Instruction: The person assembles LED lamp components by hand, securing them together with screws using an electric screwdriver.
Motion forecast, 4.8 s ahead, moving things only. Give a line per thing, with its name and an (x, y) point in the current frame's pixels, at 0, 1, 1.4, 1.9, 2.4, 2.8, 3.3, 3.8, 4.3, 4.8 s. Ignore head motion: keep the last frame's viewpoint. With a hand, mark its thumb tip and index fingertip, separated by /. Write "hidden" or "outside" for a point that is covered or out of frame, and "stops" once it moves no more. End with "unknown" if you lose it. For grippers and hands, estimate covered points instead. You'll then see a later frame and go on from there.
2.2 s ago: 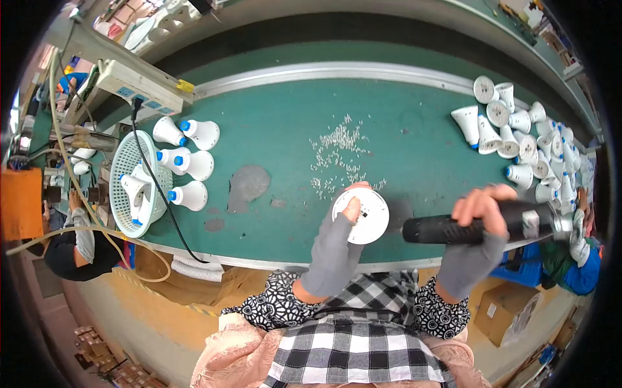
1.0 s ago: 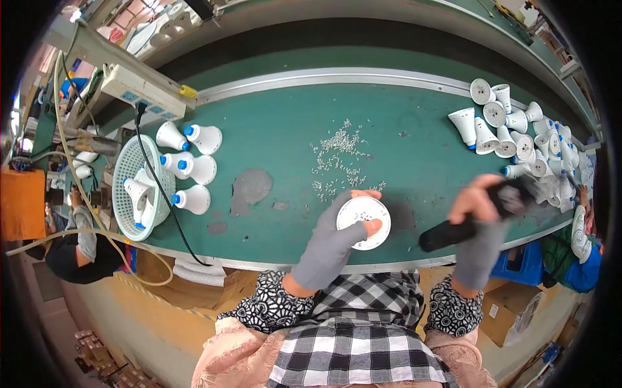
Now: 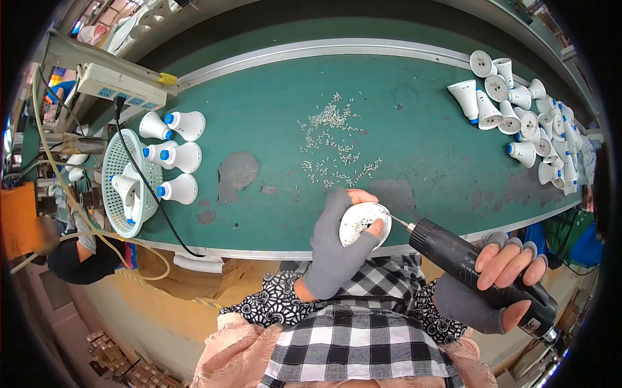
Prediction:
black electric screwdriver: (480, 275) (489, 270) (423, 208) (428, 192) (419, 194) (473, 195) (457, 190) (459, 189) (467, 208) (466, 245)
white LED lamp with blue base: (365, 226) (374, 224) (365, 197) (376, 213) (370, 209) (367, 267) (337, 237) (344, 231) (361, 233) (342, 228)
left hand: (379, 224)/(371, 204) (383, 222)/(379, 202) (360, 193)/(357, 166) (390, 247)/(376, 178) (389, 242)/(363, 179) (375, 291)/(387, 249) (358, 244)/(354, 221) (360, 236)/(358, 210) (366, 235)/(374, 203) (323, 233)/(359, 194)
right hand: (527, 313)/(532, 276) (524, 307)/(528, 266) (394, 215)/(399, 177) (399, 208)/(397, 180) (394, 221)/(386, 186) (431, 207)/(443, 175) (481, 177)/(482, 169) (492, 173)/(487, 167) (515, 196)/(508, 184) (519, 260)/(520, 237)

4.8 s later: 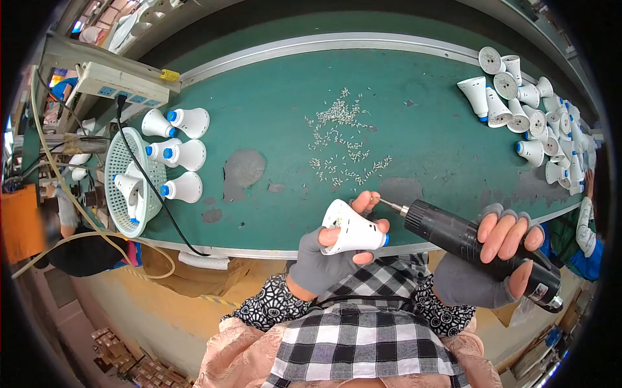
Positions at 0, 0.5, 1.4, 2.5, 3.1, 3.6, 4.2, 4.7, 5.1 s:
black electric screwdriver: (478, 249) (476, 249) (470, 257) (466, 278) (469, 279) (508, 260) (466, 200) (460, 199) (436, 209)
white LED lamp with blue base: (353, 229) (353, 230) (351, 226) (351, 231) (357, 235) (354, 215) (480, 63) stops
white LED lamp with blue base: (191, 121) (191, 121) (191, 121) (191, 121) (191, 121) (191, 121) (191, 121) (193, 125) (300, 144)
left hand: (334, 235)/(370, 194) (336, 235)/(371, 193) (348, 232)/(372, 193) (369, 231)/(359, 210) (372, 235)/(363, 212) (370, 219)/(363, 191) (453, 22)/(425, 15) (192, 127)/(189, 109) (311, 174)/(310, 118)
right hand: (530, 266)/(532, 242) (527, 263)/(529, 239) (502, 296)/(518, 254) (505, 321)/(518, 275) (496, 323)/(514, 281) (543, 289)/(548, 252) (494, 174)/(487, 172) (483, 170)/(477, 170) (442, 185)/(427, 164)

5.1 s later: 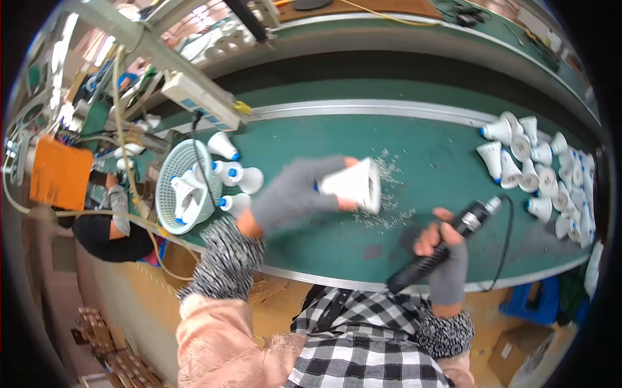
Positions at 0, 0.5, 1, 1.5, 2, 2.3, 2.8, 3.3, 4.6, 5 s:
black electric screwdriver: (442, 247) (429, 262) (424, 266) (419, 270) (468, 244) (465, 240) (476, 259) (474, 270) stops
white LED lamp with blue base: (352, 185) (395, 255) (388, 259) (382, 269) (365, 254) (369, 256) (383, 275) (378, 283) stops
left hand: (356, 207)/(359, 169) (396, 278)/(397, 227) (394, 279)/(396, 237) (395, 282)/(395, 250) (376, 263)/(379, 247) (382, 267)/(382, 247) (382, 281)/(400, 256) (388, 293)/(403, 258) (387, 298)/(404, 263) (388, 297)/(405, 263)
right hand: (448, 228)/(439, 212) (410, 262)/(415, 239) (404, 265)/(410, 244) (398, 267)/(405, 258) (491, 233)/(490, 228) (486, 227)/(483, 224) (509, 250)/(505, 240) (508, 266)/(507, 249) (517, 266)/(516, 252) (519, 267)/(517, 252)

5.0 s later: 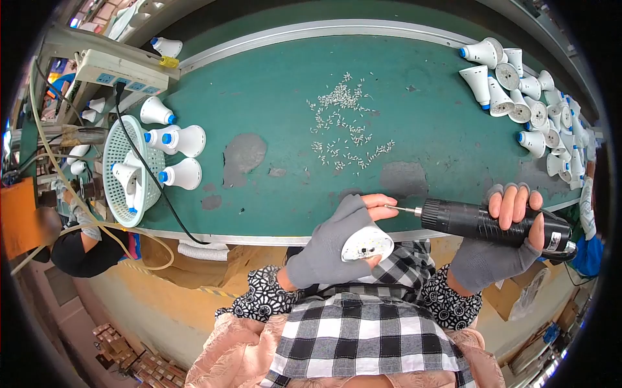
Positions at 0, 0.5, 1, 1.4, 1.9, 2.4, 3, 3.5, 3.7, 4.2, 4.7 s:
black electric screwdriver: (491, 224) (493, 219) (493, 227) (497, 238) (475, 265) (471, 264) (472, 256) (417, 204) (402, 208) (474, 198) (454, 168)
white LED lamp with blue base: (367, 246) (368, 249) (360, 262) (356, 223) (359, 221) (360, 223) (363, 225) (359, 230) (359, 195) (305, 189) (328, 208)
left hand: (379, 258)/(395, 214) (366, 254)/(393, 224) (364, 275)/(392, 249) (373, 239)/(370, 210) (372, 232)/(366, 204) (373, 231)/(365, 204) (376, 234)/(369, 207) (361, 222)/(374, 216) (327, 157)/(371, 165) (306, 188)/(322, 172) (342, 208)/(340, 189)
right hand: (541, 221)/(537, 201) (534, 225)/(532, 197) (521, 264)/(528, 219) (552, 247)/(548, 228) (515, 297)/(525, 258) (503, 301)/(518, 257) (495, 286)/(510, 248) (387, 222)/(389, 180) (376, 208)/(381, 178) (507, 195)/(509, 170) (480, 151)/(479, 148)

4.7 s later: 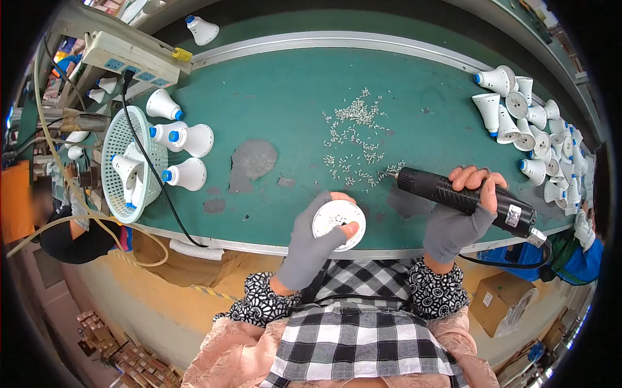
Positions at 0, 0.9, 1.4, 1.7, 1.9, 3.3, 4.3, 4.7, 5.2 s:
black electric screwdriver: (465, 197) (479, 224) (481, 229) (483, 230) (482, 228) (471, 288) (466, 225) (411, 232) (473, 189)
white LED lamp with blue base: (339, 225) (356, 248) (365, 247) (365, 248) (364, 248) (362, 237) (367, 246) (368, 213) (348, 226)
left hand: (354, 226)/(352, 207) (373, 258)/(384, 219) (372, 254)/(386, 221) (370, 251)/(387, 222) (372, 255)/(386, 225) (373, 238)/(366, 218) (379, 248)/(377, 224) (388, 224)/(385, 195) (368, 234)/(362, 209)
right hand: (490, 184)/(489, 180) (525, 215)/(520, 203) (528, 220)/(522, 208) (529, 221)/(523, 206) (527, 220)/(521, 203) (499, 318)/(516, 280) (432, 230)/(441, 192) (384, 234)/(391, 201) (502, 177)/(499, 170)

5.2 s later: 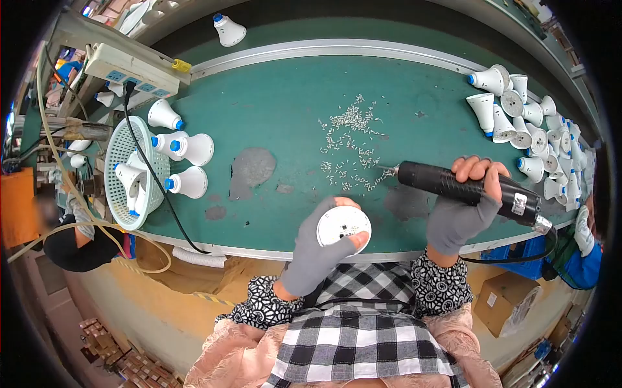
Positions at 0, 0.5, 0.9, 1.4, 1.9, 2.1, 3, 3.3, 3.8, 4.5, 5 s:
black electric screwdriver: (466, 189) (462, 173) (481, 193) (480, 217) (484, 222) (484, 222) (488, 263) (472, 284) (467, 285) (463, 279) (469, 221)
white LED lamp with blue base: (344, 230) (343, 227) (360, 227) (371, 242) (370, 244) (370, 244) (355, 232) (354, 229) (356, 232) (356, 234) (352, 229)
left hand: (364, 237)/(357, 213) (362, 231)/(353, 208) (369, 234)/(372, 204) (373, 246)/(388, 216) (374, 248)/(390, 219) (374, 248)/(391, 219) (373, 239)/(367, 214) (372, 235)/(361, 212) (371, 234)/(360, 212) (371, 239)/(361, 217) (317, 196)/(361, 201)
right hand: (495, 175)/(492, 169) (484, 156)/(479, 152) (518, 179)/(509, 176) (525, 205)/(518, 191) (529, 209)/(521, 196) (527, 207)/(520, 194) (534, 274)/(536, 252) (506, 317)/(522, 282) (494, 315)/(513, 280) (470, 292)/(491, 268) (506, 198)/(496, 188)

